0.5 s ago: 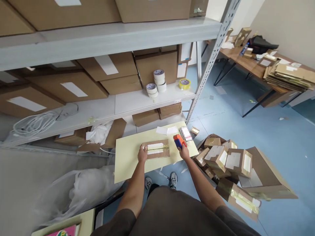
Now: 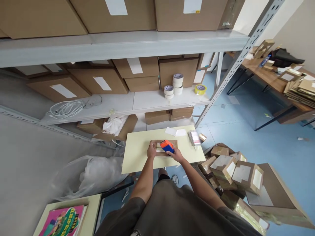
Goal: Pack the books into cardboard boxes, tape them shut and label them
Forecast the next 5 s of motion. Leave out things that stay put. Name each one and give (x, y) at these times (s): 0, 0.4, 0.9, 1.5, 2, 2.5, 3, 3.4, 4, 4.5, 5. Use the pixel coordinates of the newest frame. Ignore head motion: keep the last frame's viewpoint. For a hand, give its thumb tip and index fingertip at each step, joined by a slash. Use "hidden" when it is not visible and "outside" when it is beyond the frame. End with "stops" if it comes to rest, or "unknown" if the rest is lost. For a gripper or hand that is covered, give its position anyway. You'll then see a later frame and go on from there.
small cardboard box: (162, 148) (164, 148) (164, 149) (164, 149) (164, 149) (164, 149) (166, 149) (174, 149) (162, 145) (152, 148) (164, 144)
orange and blue tape dispenser: (167, 146) (169, 146) (168, 148) (168, 148) (173, 147) (171, 147) (171, 147) (199, 149) (171, 141) (151, 144) (189, 144)
left hand: (154, 143)/(151, 140) (155, 141)/(151, 138) (164, 143)/(165, 141) (158, 141)/(159, 142) unknown
right hand: (167, 152)/(168, 148) (168, 152)/(169, 149) (168, 153)/(169, 151) (169, 149)/(172, 149) (172, 149)/(177, 148) (170, 148)/(175, 147) (174, 147)/(176, 144) (196, 149)/(202, 149) (170, 143)/(178, 142) (149, 147)/(156, 141) (186, 144)/(192, 144)

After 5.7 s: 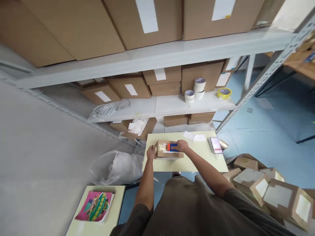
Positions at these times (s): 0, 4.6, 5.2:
orange and blue tape dispenser: (172, 147) (199, 155) (199, 155)
right hand: (171, 148)/(177, 146) (181, 147)/(180, 142) (193, 139)/(194, 135)

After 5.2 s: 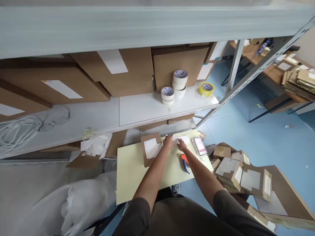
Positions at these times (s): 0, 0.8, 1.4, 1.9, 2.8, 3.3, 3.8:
white shipping label: (175, 140) (176, 142) (181, 143) (187, 140) (189, 142) (171, 153) (178, 156)
left hand: (172, 141)/(173, 136) (172, 143)/(172, 142) (179, 141)/(180, 137) (180, 142)/(179, 140) (184, 141)/(182, 136) (174, 155)/(172, 154) (182, 161)/(176, 154)
right hand: (178, 145)/(178, 139) (177, 143)/(178, 138) (186, 141)/(186, 142) (194, 142)/(196, 143) (194, 144)/(194, 142) (181, 151)/(179, 148) (192, 167)/(189, 167)

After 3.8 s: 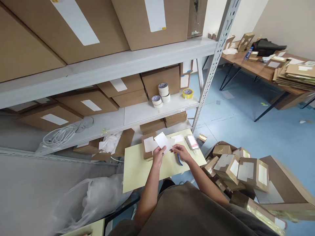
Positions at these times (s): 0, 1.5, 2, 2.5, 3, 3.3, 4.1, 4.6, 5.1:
white shipping label: (161, 140) (149, 150) (100, 161) (84, 168) (124, 149) (138, 149) (148, 150) stops
label backing paper: hidden (154, 143) (124, 149) hidden hidden hidden hidden hidden hidden
left hand: (166, 146)/(165, 143) (144, 147)/(148, 149) (94, 164)/(101, 162) (82, 173)/(89, 172) (126, 160)/(125, 156) (134, 154)/(135, 154) (144, 156)/(144, 155) stops
right hand: (172, 149)/(172, 150) (157, 148)/(160, 149) (124, 148)/(129, 147) unknown

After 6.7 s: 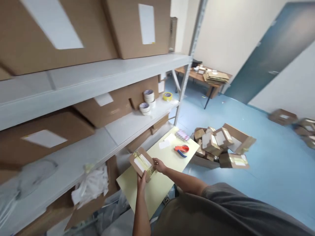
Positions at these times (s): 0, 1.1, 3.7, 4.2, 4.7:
small cardboard box: (143, 163) (211, 132) (215, 134) (204, 125) (200, 128)
right hand: (152, 168)/(151, 160) (222, 138)/(221, 135) (225, 138)/(224, 138) (214, 131)/(211, 130) (209, 129)/(207, 128)

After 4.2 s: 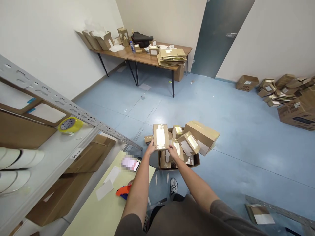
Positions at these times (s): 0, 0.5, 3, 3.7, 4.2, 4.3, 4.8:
small cardboard box: (160, 136) (160, 139) (162, 144) stops
orange and blue tape dispenser: (125, 191) (125, 191) (126, 188) outside outside outside outside
left hand: (158, 145)/(154, 137) (164, 142)/(161, 139) (103, 226)/(105, 218) outside outside outside outside
right hand: (168, 148)/(167, 145) (165, 144)/(165, 140) (127, 195)/(128, 190) outside outside outside outside

